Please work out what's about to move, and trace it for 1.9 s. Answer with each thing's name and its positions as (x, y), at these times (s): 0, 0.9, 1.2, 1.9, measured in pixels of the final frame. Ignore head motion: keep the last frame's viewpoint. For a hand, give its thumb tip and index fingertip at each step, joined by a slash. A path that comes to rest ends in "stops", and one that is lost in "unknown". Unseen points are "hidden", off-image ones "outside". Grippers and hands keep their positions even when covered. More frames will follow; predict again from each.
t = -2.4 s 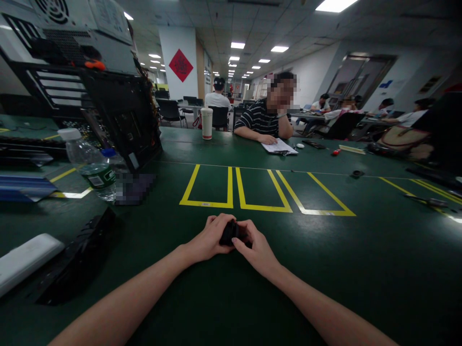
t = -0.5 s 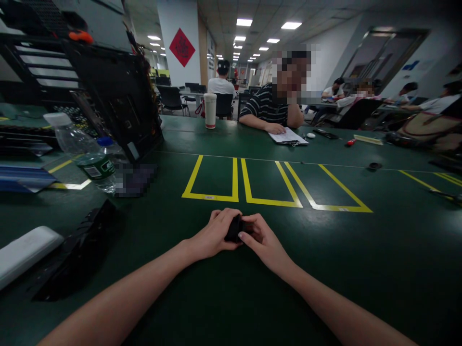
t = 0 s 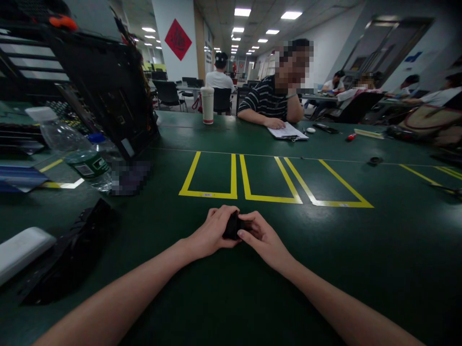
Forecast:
right hand: (241, 234)/(239, 222) (240, 230)/(238, 213) (241, 234)/(238, 220) (241, 230)/(238, 215)

